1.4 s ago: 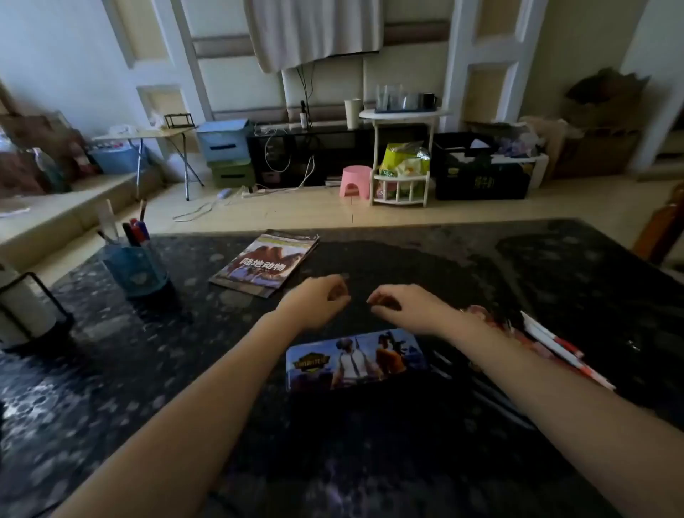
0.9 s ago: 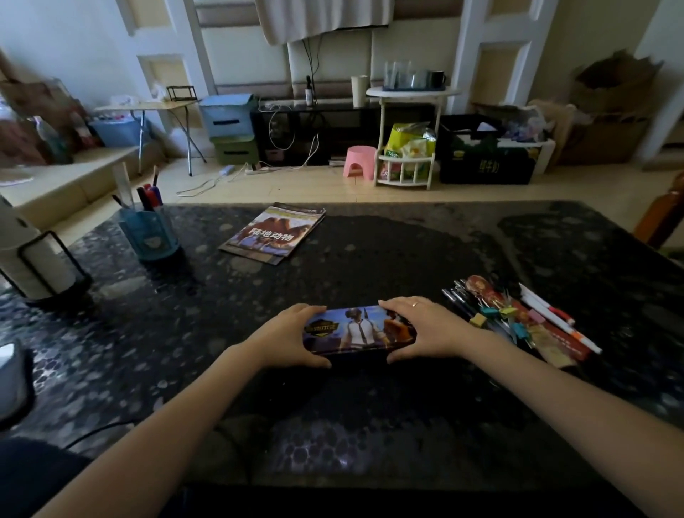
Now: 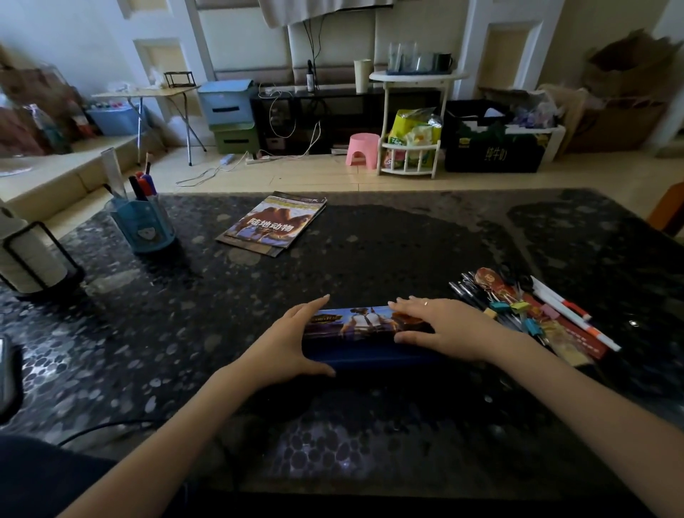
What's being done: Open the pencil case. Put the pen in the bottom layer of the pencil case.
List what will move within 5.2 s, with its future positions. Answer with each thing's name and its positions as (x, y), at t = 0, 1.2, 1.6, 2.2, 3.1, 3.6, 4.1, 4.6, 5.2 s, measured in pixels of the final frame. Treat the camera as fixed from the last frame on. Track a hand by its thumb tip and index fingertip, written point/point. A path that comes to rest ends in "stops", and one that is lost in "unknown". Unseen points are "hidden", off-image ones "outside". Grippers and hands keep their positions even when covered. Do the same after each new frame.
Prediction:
blue hinged tin pencil case: (363, 334) (361, 310) (340, 292) stops
blue pencil case tray: hidden (374, 330) (376, 346) (395, 364) (412, 358) (419, 359) (420, 359) (420, 359) (415, 356)
left hand: (337, 368)/(333, 300) (338, 367)/(333, 297) (319, 335)/(309, 297) (359, 404)/(360, 328) (374, 388)/(373, 323) (382, 389)/(379, 318) (382, 386)/(377, 323) (383, 386)/(377, 326) (378, 383)/(376, 322)
right hand: (394, 339)/(386, 302) (387, 344)/(389, 343) (393, 370)/(406, 362) (477, 328)/(475, 325) (491, 324)/(463, 305) (536, 318)/(507, 289) (526, 316)/(514, 296) (527, 317)/(532, 294) (519, 296)/(510, 286)

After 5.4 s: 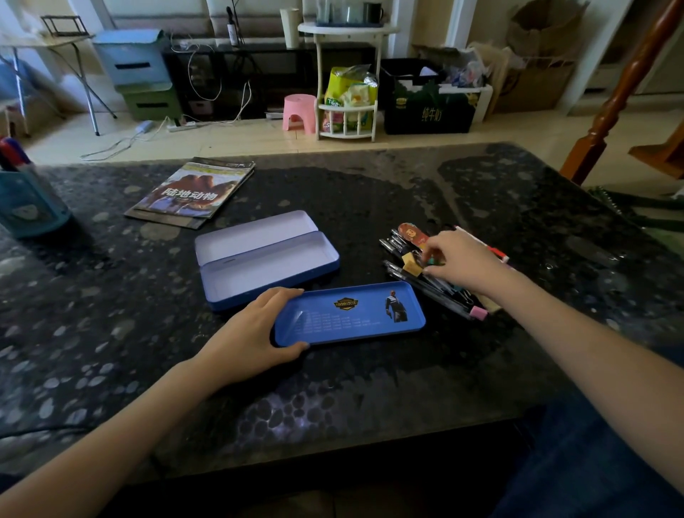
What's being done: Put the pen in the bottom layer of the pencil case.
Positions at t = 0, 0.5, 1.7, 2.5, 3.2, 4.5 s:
clear pen with black grip: hidden (422, 248) (341, 305) (339, 302) stops
clear pen with black grip: hidden hidden hidden (424, 287) (342, 319) (336, 308)
left hand: (311, 345)/(306, 288) (312, 346)/(309, 289) (295, 310)/(302, 302) (293, 311)/(297, 308) (295, 310)/(301, 306) (291, 317)/(297, 305)
right hand: (421, 270)/(421, 262) (427, 260)/(433, 261) (351, 292)/(353, 286) (413, 282)/(417, 275) (349, 321)/(346, 317) (422, 294)/(425, 285)

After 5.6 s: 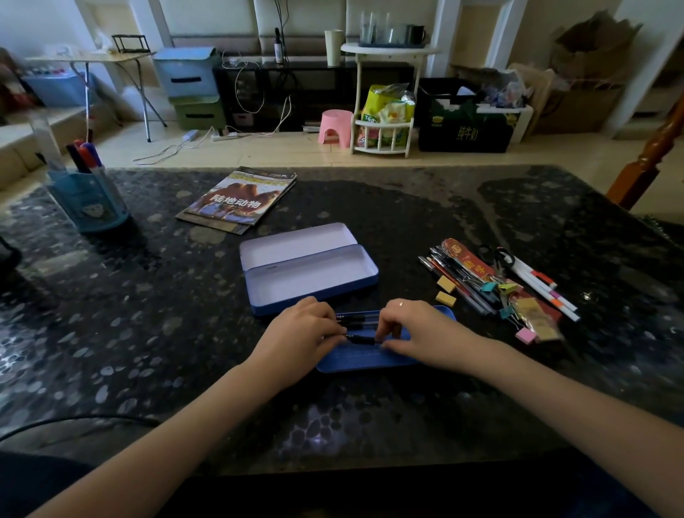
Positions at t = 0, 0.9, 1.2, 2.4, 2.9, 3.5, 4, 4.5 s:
clear pen with black grip: hidden hidden (457, 285) (377, 338) (379, 341) (380, 343) (375, 338) (375, 338)
clear pen with black grip: hidden hidden hidden hidden hidden (462, 277) (395, 326) (374, 349)
left hand: (347, 334)/(351, 323) (335, 328)/(334, 319) (337, 332)/(340, 314) (336, 334)/(342, 322) (333, 335)/(340, 327) (344, 356)/(356, 335) (340, 348)/(346, 327) (333, 353)/(339, 340)
right hand: (380, 344)/(375, 339) (464, 286)/(474, 274) (460, 299)/(475, 276) (400, 340)/(404, 336) (424, 277)/(426, 276) (460, 281)/(470, 277) (407, 327)/(407, 324) (374, 345)/(376, 335)

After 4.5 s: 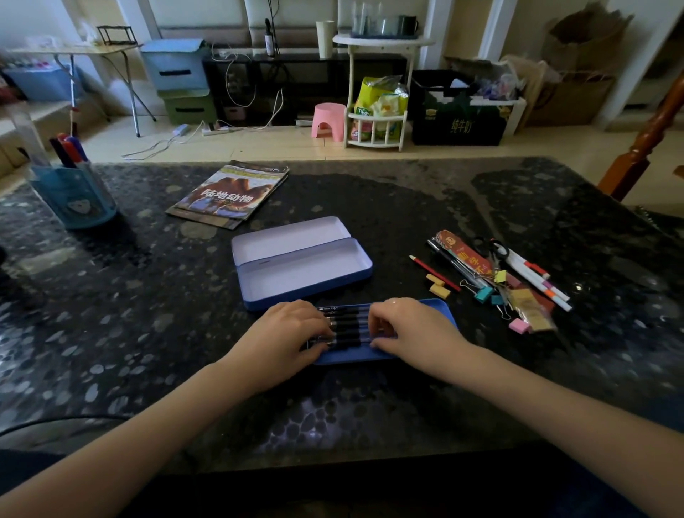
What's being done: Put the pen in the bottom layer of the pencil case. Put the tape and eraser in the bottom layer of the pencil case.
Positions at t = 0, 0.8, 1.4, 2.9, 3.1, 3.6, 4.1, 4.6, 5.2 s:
clear pen with black grip: hidden (462, 264) (417, 265) (372, 351) stops
clear pen with black grip: hidden hidden hidden (463, 263) (464, 264) (455, 267) (430, 263) (371, 350) (374, 355)
left hand: (328, 347)/(334, 334) (331, 349)/(329, 339) (334, 345)/(325, 343) (331, 355)/(323, 337) (334, 350)/(323, 336) (328, 343)/(324, 336) (323, 342)/(321, 332) (320, 320)/(317, 317) (333, 359)/(328, 351)
right hand: (368, 338)/(371, 328) (464, 271)/(469, 263) (428, 268)/(428, 267) (472, 269)/(469, 261) (473, 272)/(466, 254) (453, 276)/(449, 261) (440, 266)/(424, 252) (385, 348)/(374, 344) (382, 352)/(375, 353)

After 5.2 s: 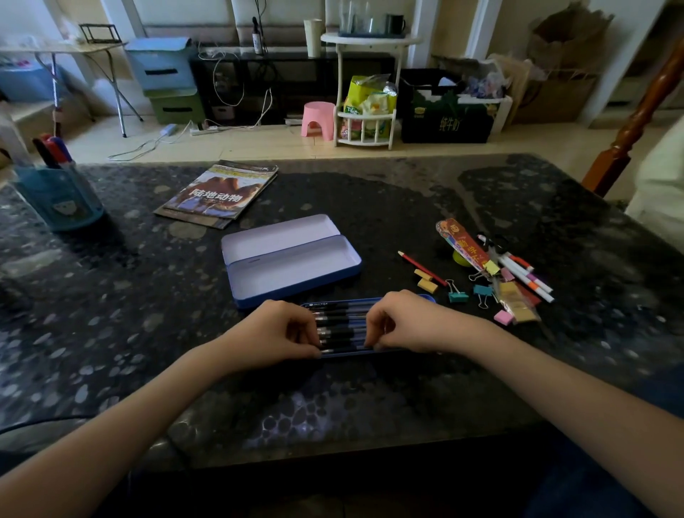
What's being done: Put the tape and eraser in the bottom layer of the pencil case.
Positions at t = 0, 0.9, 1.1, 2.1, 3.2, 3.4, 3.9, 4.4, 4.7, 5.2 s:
yellow-green tape roll: (461, 257) (461, 257) (461, 257) (436, 255) (420, 310) stops
pink eraser: (503, 317) (503, 317) (503, 317) (503, 317) (503, 317) (503, 317) (504, 317) (444, 296) (423, 308) (420, 308)
left hand: (323, 353)/(318, 345) (330, 358)/(333, 304) (330, 357)/(332, 305) (328, 355)/(334, 301) (329, 357)/(331, 298) stops
right hand: (371, 345)/(364, 346) (477, 265)/(462, 248) (474, 263)/(466, 248) (434, 264)/(437, 258) (418, 319)/(406, 296) (443, 268)/(431, 260) (490, 321)/(497, 305) (440, 304)/(434, 292) (419, 315)/(412, 305) (415, 313)/(409, 303)

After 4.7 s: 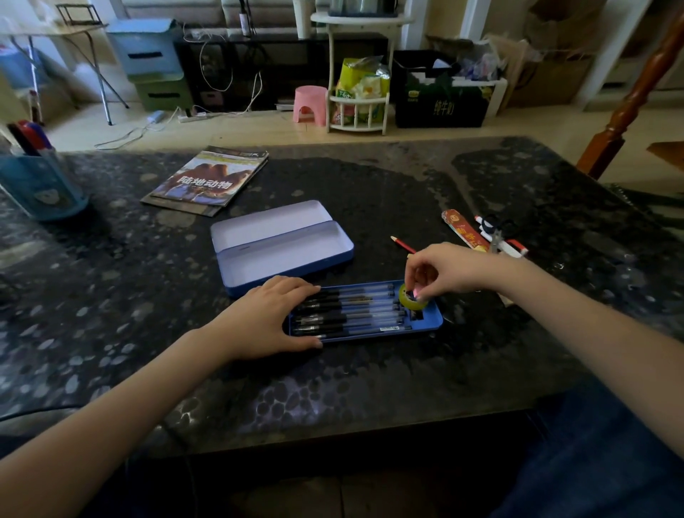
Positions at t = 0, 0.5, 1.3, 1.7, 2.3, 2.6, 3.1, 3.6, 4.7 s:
yellow eraser: (420, 270) (420, 270) (420, 270) (420, 270) (420, 270) (420, 270) (420, 270) (421, 270) (421, 317)
right hand: (413, 299)/(405, 290) (408, 297)/(402, 287) (411, 281)/(409, 273) (407, 290)/(409, 280) (399, 304)/(403, 280) (401, 281)/(413, 272) (494, 279)/(503, 267) (420, 272)/(398, 263) (415, 317)/(420, 306)

